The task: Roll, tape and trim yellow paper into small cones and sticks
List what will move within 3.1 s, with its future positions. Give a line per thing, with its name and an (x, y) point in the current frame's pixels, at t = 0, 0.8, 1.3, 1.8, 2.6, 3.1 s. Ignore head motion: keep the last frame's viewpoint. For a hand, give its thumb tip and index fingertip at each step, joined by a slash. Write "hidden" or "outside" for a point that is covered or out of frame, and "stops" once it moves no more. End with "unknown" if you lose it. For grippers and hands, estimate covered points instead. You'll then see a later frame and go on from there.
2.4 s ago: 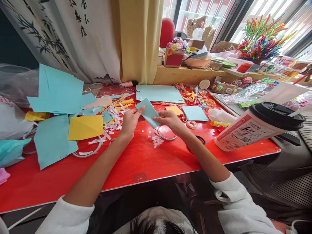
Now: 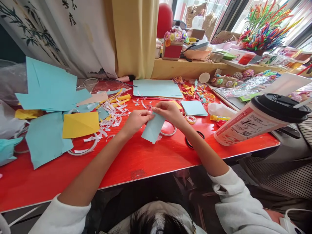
small light blue paper square: (153, 127) (157, 113) (160, 119) (155, 116) (155, 122) (154, 124)
left hand: (156, 114)/(153, 121) (159, 118)/(159, 105) (157, 117)/(156, 108) (149, 107)/(153, 99) (153, 113)/(154, 104) (153, 113)/(154, 111)
right hand: (153, 108)/(156, 113) (162, 97)/(162, 103) (155, 104)/(158, 99) (161, 103)/(158, 101) (159, 105)/(157, 108) (157, 107)/(157, 112)

